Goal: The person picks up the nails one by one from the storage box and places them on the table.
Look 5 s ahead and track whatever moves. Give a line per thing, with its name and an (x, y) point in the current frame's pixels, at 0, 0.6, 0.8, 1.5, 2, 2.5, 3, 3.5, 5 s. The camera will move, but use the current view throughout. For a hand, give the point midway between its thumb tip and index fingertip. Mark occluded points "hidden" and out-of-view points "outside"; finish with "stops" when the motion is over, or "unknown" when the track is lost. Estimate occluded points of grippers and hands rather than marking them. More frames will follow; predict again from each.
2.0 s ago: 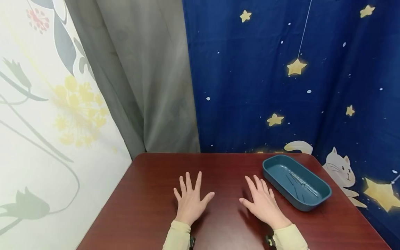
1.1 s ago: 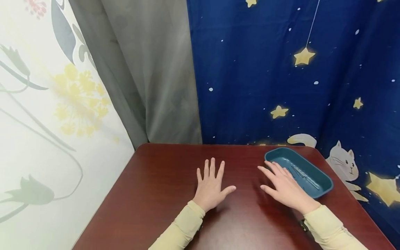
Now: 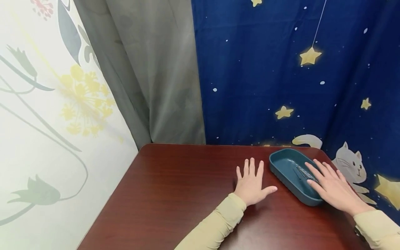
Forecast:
teal plastic storage box: (301, 176) (301, 176) (297, 176) (285, 177) (274, 178) (265, 178) (258, 178) (250, 178) (230, 182)
left hand: (266, 174) (269, 176) (275, 177) (277, 181) (275, 184) (264, 185) (253, 184) (243, 184) (216, 187)
right hand: (306, 174) (313, 173) (310, 174) (296, 176) (284, 179) (274, 181) (266, 183) (256, 184) unknown

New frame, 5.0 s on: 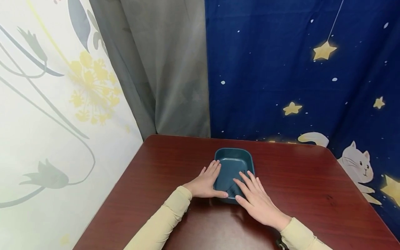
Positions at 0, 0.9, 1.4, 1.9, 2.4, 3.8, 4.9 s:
thin metal nail: hidden (229, 186) (230, 187) (229, 184) (229, 183) (250, 174) (276, 184)

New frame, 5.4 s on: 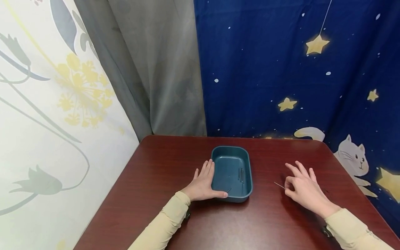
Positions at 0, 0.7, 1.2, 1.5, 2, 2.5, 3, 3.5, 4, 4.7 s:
thin metal nail: (279, 185) (282, 191) stops
right hand: (285, 191) (287, 196) (287, 198) (287, 197) (283, 189) (261, 173) (237, 178) (229, 185) (226, 188) (226, 189)

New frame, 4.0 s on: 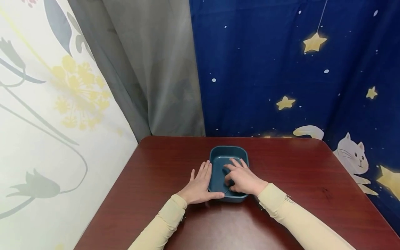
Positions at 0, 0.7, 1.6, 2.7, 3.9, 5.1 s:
thin metal nail: hidden (223, 190) (224, 187) (237, 175) (269, 176) (283, 187)
right hand: (225, 188) (225, 189) (228, 189) (242, 178) (277, 180) (291, 193)

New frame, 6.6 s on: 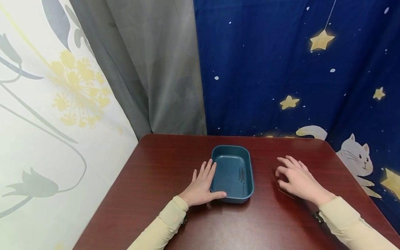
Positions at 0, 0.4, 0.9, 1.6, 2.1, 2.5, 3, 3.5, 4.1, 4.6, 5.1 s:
thin metal nail: hidden hidden hidden hidden hidden hidden (232, 187) (233, 182) (233, 179) (237, 177) (243, 175)
right hand: (275, 181) (253, 173) (237, 179) (240, 183) (239, 184) (236, 185) (235, 188) (236, 185) (237, 182) (241, 181) (247, 179)

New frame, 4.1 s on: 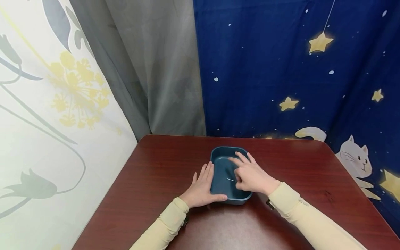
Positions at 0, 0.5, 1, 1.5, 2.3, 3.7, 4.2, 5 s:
thin metal nail: (232, 180) (236, 178) (242, 176) (251, 176) (269, 182) (284, 187) (284, 189) (285, 191)
right hand: (236, 184) (240, 182) (247, 180) (256, 180) (276, 187) (291, 193) (291, 193) (257, 172)

